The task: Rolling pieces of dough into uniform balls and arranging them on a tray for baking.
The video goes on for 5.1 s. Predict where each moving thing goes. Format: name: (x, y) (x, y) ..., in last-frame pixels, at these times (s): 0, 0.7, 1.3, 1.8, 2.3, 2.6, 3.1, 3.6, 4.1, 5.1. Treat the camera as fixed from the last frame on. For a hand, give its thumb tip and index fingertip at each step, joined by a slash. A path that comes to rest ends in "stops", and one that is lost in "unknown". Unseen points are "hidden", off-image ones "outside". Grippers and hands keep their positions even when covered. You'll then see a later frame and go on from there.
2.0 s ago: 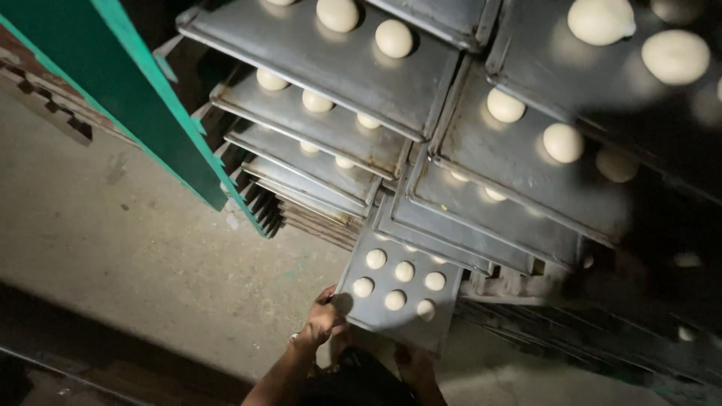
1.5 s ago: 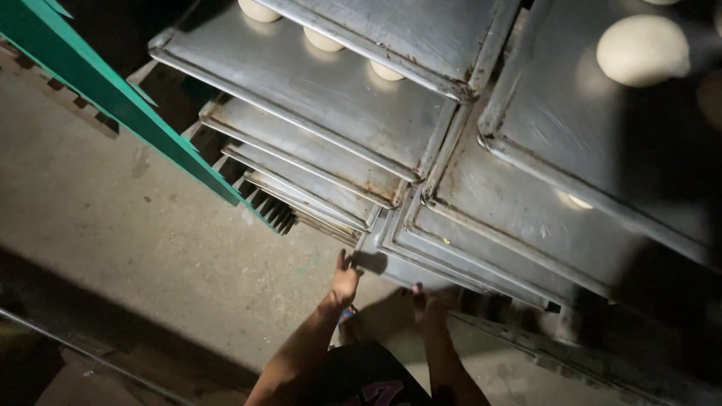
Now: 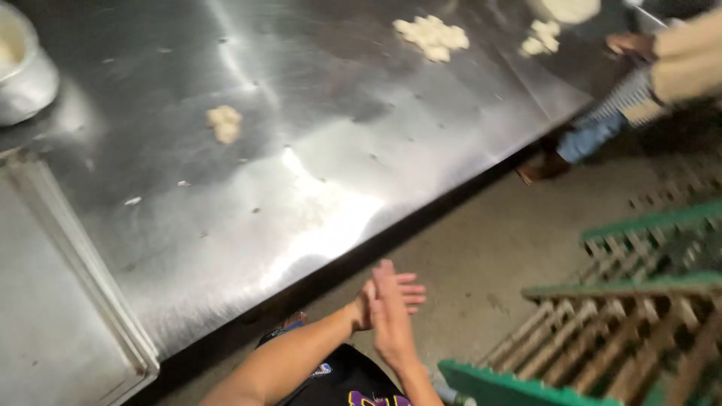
dough ball: (224, 117) (224, 117) (258, 100) (283, 183) (222, 261) (183, 282) (203, 271) (245, 265) (317, 263) hidden
left hand: (386, 270)/(408, 281) (312, 300)/(309, 294) (292, 361)/(285, 363) (285, 242)/(257, 224) (245, 248)/(239, 243) (226, 260)/(217, 251) (243, 256)/(228, 252) (235, 265)/(236, 263) (311, 264)/(305, 261) (259, 249)/(252, 244)
right hand: (384, 300)/(387, 272) (289, 159)/(283, 135) (257, 104)/(251, 107) (292, 197)/(276, 179) (273, 240)/(266, 226) (264, 254)/(260, 237) (251, 258)/(255, 247) (398, 296)/(396, 284) (331, 276)/(329, 260) (299, 232)/(296, 220)

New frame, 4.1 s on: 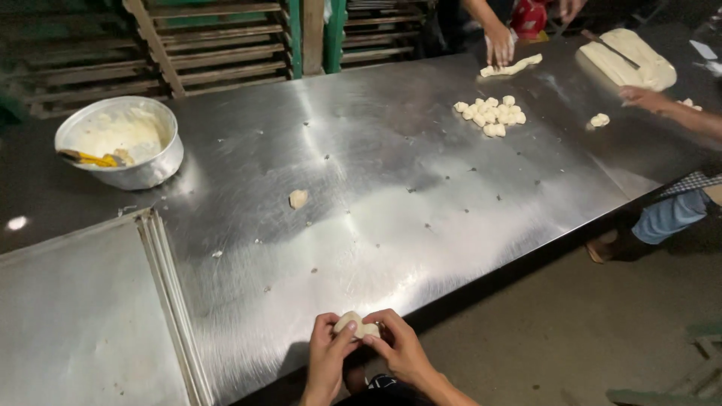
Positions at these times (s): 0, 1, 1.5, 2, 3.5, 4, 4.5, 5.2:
dough ball: (352, 327) hidden hidden hidden hidden (286, 306) (228, 321) (51, 274)
dough ball: (370, 332) hidden hidden hidden hidden hidden (365, 273) (243, 352)
left hand: (347, 324)/(342, 320) (301, 302)/(295, 296) (249, 278)/(244, 276) (301, 311)/(298, 300) (289, 312)/(283, 305) (293, 303)/(280, 298) (250, 320)/(233, 306) (106, 263)/(70, 266)
right hand: (364, 340)/(364, 322) (339, 289)/(338, 277) (359, 242)/(358, 234) (350, 283)/(339, 274) (350, 278)/(345, 272) (363, 278)/(361, 272) (363, 274)/(367, 263) (255, 349)/(267, 336)

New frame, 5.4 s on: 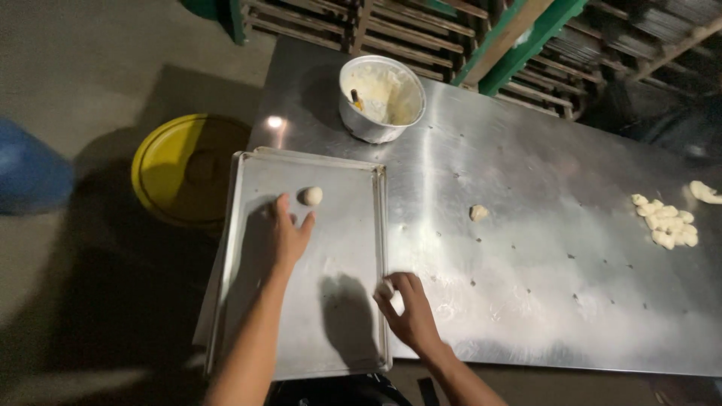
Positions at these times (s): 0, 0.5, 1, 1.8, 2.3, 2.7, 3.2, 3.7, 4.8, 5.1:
dough ball: (385, 290) (304, 221) (315, 220) (311, 211) stops
clump of dough pieces: (667, 222) (667, 222) (667, 222) (667, 222) (667, 222) (667, 222) (667, 222) (671, 196) (502, 144) (435, 178)
left hand: (313, 219)/(289, 199) (300, 285)/(282, 261) (320, 225)/(309, 216) (445, 320)/(437, 284) (447, 346)/(432, 293) (429, 340)/(407, 286) (374, 325)/(374, 313) (369, 363)/(365, 346) (472, 328)/(436, 275) (457, 327)/(440, 281)
right hand: (376, 293)/(385, 276) (299, 228)/(313, 211) (469, 322)/(475, 318) (471, 328)/(465, 322) (571, 337)/(592, 330) (635, 281)/(670, 275) (637, 226)/(671, 213) (638, 191)/(658, 179) (494, 170)/(504, 138) (465, 197)/(471, 185)

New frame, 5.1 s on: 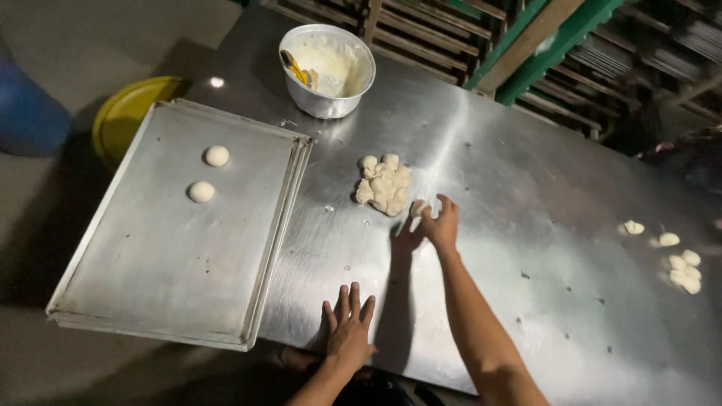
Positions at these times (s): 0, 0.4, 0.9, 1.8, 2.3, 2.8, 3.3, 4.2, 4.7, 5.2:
dough ball: hidden hidden hidden hidden hidden hidden hidden (350, 299) (345, 326) (179, 250)
dough ball: hidden (393, 214) (439, 353) hidden hidden hidden hidden hidden (453, 320) (390, 307)
left hand: (376, 352)/(370, 297) (353, 342)/(352, 312) (371, 249)/(362, 224) (333, 281)/(324, 274) (361, 324)/(361, 312) (354, 259)/(352, 254) (346, 310)/(346, 301) (350, 297)/(348, 289) (344, 337)/(347, 315) (196, 251)/(173, 241)
right hand: (424, 210)/(435, 198) (382, 220)/(390, 210) (446, 352)/(444, 340) (442, 319)/(446, 309) (417, 331)/(416, 321) (448, 277)/(452, 268) (452, 330)/(453, 317) (455, 305)/(459, 297) (449, 321)/(458, 307) (378, 303)/(391, 297)

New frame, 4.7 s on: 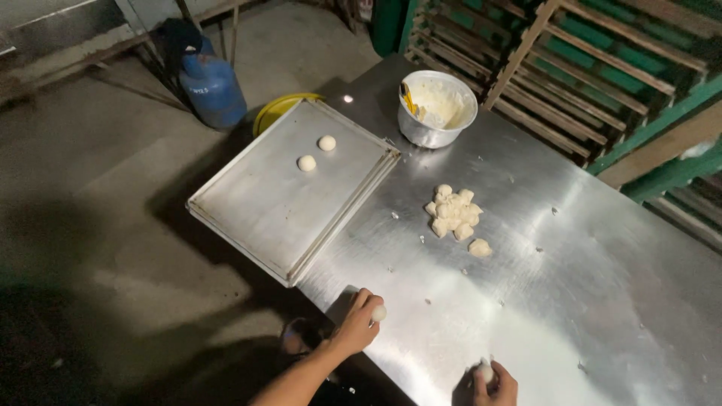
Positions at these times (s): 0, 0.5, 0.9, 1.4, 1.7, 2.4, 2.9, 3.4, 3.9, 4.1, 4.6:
dough ball: (378, 312) (285, 193) (298, 186) stops
dough ball: (484, 372) (419, 312) (304, 246) (263, 198) (260, 197) (265, 202) (286, 205) stops
dough ball: hidden hidden hidden hidden hidden hidden hidden hidden hidden (457, 218) (424, 315)
left hand: (374, 321)/(383, 303) (296, 200)/(286, 186) (306, 195)/(296, 180) (258, 210)/(263, 192) (264, 224)/(269, 193) (272, 217)/(270, 202) (276, 260)/(265, 232) (269, 290)/(265, 265) (291, 305)/(293, 278) (309, 304)/(314, 276) (355, 326)/(362, 301)
right hand: (479, 370)/(495, 361) (414, 305)/(427, 307) (305, 249)/(322, 244) (262, 209)/(277, 197) (307, 228)/(324, 223) (376, 311)/(383, 312) (439, 233)/(460, 223) (464, 255)/(457, 251) (487, 227)/(497, 218) (444, 237)/(453, 214) (418, 310)/(425, 307)

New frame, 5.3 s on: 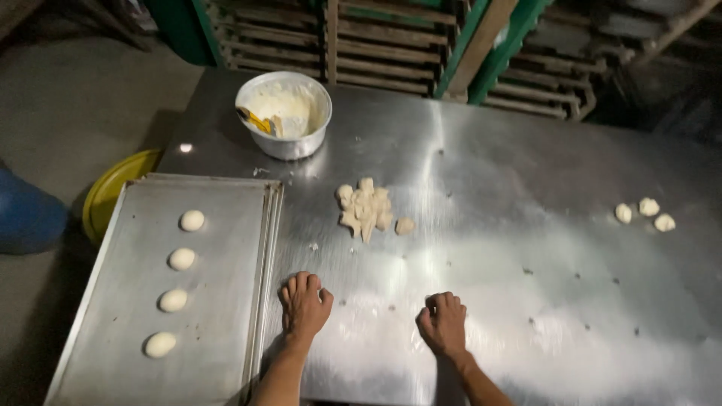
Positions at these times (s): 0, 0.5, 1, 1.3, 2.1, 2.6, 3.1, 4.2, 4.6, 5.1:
dough ball: hidden hidden hidden hidden hidden (341, 326) (177, 248) (175, 201) (169, 211) (169, 211)
dough ball: hidden hidden hidden hidden hidden (444, 314) (281, 238) (248, 204) stops
left hand: (324, 292)/(317, 288) (351, 346)/(350, 336) (364, 270)/(361, 267) (358, 320)/(358, 312) (330, 299)/(327, 288) (341, 339)/(343, 317) (201, 250)/(180, 235) (189, 214)/(171, 189) (177, 243)/(150, 221) (341, 371)/(339, 339)
right hand: (422, 314)/(426, 305) (416, 357)/(417, 345) (428, 281)/(429, 274) (426, 334)/(425, 323) (445, 302)/(446, 293) (439, 324)/(441, 303) (276, 247)/(279, 227) (325, 222)/(338, 213) (409, 279)/(413, 266) (385, 225)/(397, 219)

